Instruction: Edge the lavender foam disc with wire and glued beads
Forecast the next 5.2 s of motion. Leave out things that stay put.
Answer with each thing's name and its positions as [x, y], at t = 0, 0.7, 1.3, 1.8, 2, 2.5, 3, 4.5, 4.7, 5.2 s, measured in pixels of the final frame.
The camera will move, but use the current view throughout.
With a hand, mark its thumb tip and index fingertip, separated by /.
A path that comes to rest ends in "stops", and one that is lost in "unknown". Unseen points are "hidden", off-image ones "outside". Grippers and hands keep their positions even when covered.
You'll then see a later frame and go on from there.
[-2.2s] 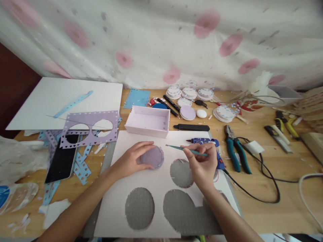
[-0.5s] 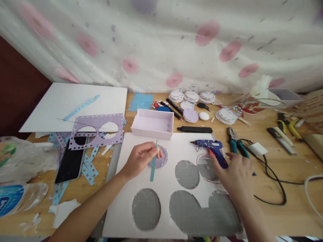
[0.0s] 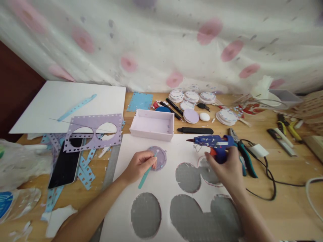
teal tweezers: [147, 173] [146, 173] [146, 172] [145, 173] [145, 173] [168, 185] [198, 161] [184, 160] [185, 161] [182, 162]
blue hot glue gun: [216, 143] [185, 147] [185, 147] [201, 142] [207, 146] stops
left hand: [157, 157]/[153, 170] [158, 158]/[153, 170] [157, 158]/[151, 170] [157, 158]/[151, 170] [156, 158]/[151, 170] [172, 162]/[164, 175] [169, 165]/[171, 149] [159, 171]/[158, 148] stops
right hand: [205, 153]/[218, 150] [184, 156]/[192, 155] [184, 157]/[192, 155] [197, 152]/[208, 148] [206, 154]/[216, 149] [173, 184]/[168, 184] [189, 159]/[195, 162] [179, 159]/[182, 164] [179, 159]/[182, 164] [177, 161]/[181, 166]

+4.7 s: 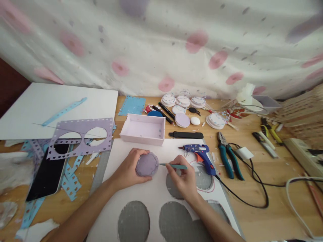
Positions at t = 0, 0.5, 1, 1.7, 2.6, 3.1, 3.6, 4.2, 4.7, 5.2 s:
lavender foam disc: [147, 165] [147, 165] [146, 169] [145, 178] stops
teal tweezers: [174, 166] [171, 168] [190, 164] [191, 162] [159, 160] [178, 163] [171, 164] [172, 163] [176, 178] [152, 191]
left hand: [149, 177]/[149, 154] [149, 177]/[149, 154] [145, 184]/[149, 160] [133, 142]/[135, 136] [132, 144]/[134, 144] [148, 152]/[150, 153] [151, 158]/[153, 159] [152, 158]/[154, 159] [151, 163]/[155, 175] [152, 166]/[153, 181]
right hand: [168, 164]/[172, 169] [167, 167]/[170, 172] [181, 162]/[187, 164] [184, 160]/[189, 160] [157, 160]/[157, 162] [173, 164]/[178, 167] [166, 165]/[171, 167] [168, 162]/[173, 165] [173, 180]/[174, 186] [195, 164]/[208, 159]

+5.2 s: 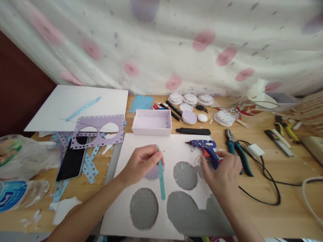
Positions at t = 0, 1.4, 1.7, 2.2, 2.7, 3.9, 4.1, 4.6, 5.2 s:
teal tweezers: [161, 174] [154, 169] [155, 170] [154, 170] [154, 170] [153, 171] [154, 171] [155, 168] [169, 170]
blue hot glue gun: [204, 146] [184, 147] [183, 147] [184, 147] [183, 147] [183, 147] [184, 147] [203, 145] [203, 145]
left hand: [161, 153]/[162, 167] [159, 156]/[156, 166] [159, 156]/[156, 167] [159, 156]/[156, 167] [159, 157]/[156, 168] [158, 157]/[155, 168] [158, 157]/[156, 168] [158, 152]/[156, 164] [167, 148]/[162, 162]
right hand: [201, 157]/[214, 152] [182, 156]/[190, 149] [182, 157]/[189, 149] [182, 157]/[189, 149] [182, 158]/[189, 150] [182, 157]/[189, 150] [182, 157]/[191, 150] [203, 154]/[212, 149] [170, 168]/[165, 163]

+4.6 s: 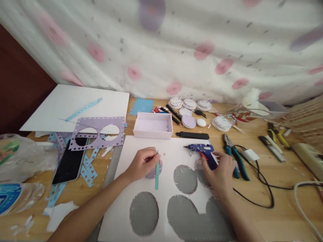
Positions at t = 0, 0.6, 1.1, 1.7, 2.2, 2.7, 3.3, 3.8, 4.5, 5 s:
lavender foam disc: [153, 169] [154, 167] [154, 166] [152, 162] [152, 162] [154, 162] [154, 162] [153, 162] [154, 162] [153, 164]
teal tweezers: [157, 171] [171, 173] [179, 154] [178, 153] [178, 154] [178, 155] [178, 157] [178, 157] [177, 160] [180, 158]
left hand: [161, 155]/[159, 167] [170, 152]/[164, 165] [158, 178]/[158, 153] [153, 173]/[157, 150] [154, 173]/[156, 148] [157, 174]/[156, 148] [156, 174]/[157, 148] [155, 174]/[156, 148] [156, 175]/[157, 149] [153, 176]/[151, 144]
right hand: [203, 158]/[212, 154] [173, 171]/[168, 167] [176, 152]/[179, 155] [174, 152]/[177, 156] [173, 152]/[177, 157] [173, 154]/[177, 157] [173, 156]/[176, 159] [172, 156]/[175, 160] [172, 161]/[174, 161] [177, 157]/[177, 159]

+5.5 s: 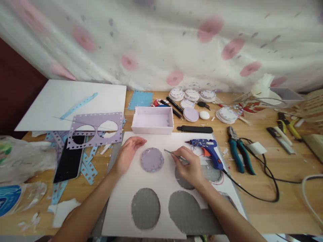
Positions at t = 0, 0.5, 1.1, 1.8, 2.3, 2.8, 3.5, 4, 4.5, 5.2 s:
teal tweezers: [177, 156] [183, 155] [181, 151] [180, 149] [172, 153] [170, 150] [171, 150] [175, 150] [148, 163] [141, 166]
left hand: [131, 141]/[141, 140] [139, 144]/[148, 146] [142, 146]/[148, 149] [151, 145]/[154, 146] [153, 149]/[154, 149] [151, 147]/[151, 149] [152, 148]/[153, 150] [150, 146]/[152, 148] [145, 149]/[148, 157] [144, 150]/[144, 161]
right hand: [175, 155]/[174, 159] [179, 154]/[179, 158] [180, 151]/[180, 154] [175, 149]/[179, 152] [168, 153]/[171, 155] [166, 150]/[169, 151] [167, 150]/[171, 152] [172, 151]/[173, 153] [163, 163]/[153, 164] [201, 154]/[212, 152]

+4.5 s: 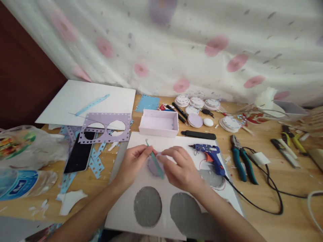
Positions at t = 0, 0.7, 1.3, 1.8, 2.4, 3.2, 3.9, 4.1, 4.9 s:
teal tweezers: [155, 160] [148, 163] [150, 159] [149, 159] [148, 161] [149, 161] [146, 161] [146, 159] [188, 170]
blue hot glue gun: [209, 150] [207, 148] [184, 138] [184, 140] [183, 141] [182, 142] [202, 142] [203, 145] [210, 152]
left hand: [153, 147]/[155, 155] [152, 148]/[151, 159] [157, 149]/[154, 159] [156, 148]/[153, 159] [157, 149]/[153, 160] [157, 149]/[152, 160] [154, 147]/[151, 158] [152, 145]/[150, 156] [177, 152]/[179, 164]
right hand: [168, 161]/[159, 161] [204, 159]/[215, 158] [181, 149]/[191, 143] [182, 150]/[191, 145] [182, 151]/[190, 146] [182, 151]/[190, 146] [197, 152]/[209, 148] [203, 156]/[212, 152] [185, 166]/[186, 171]

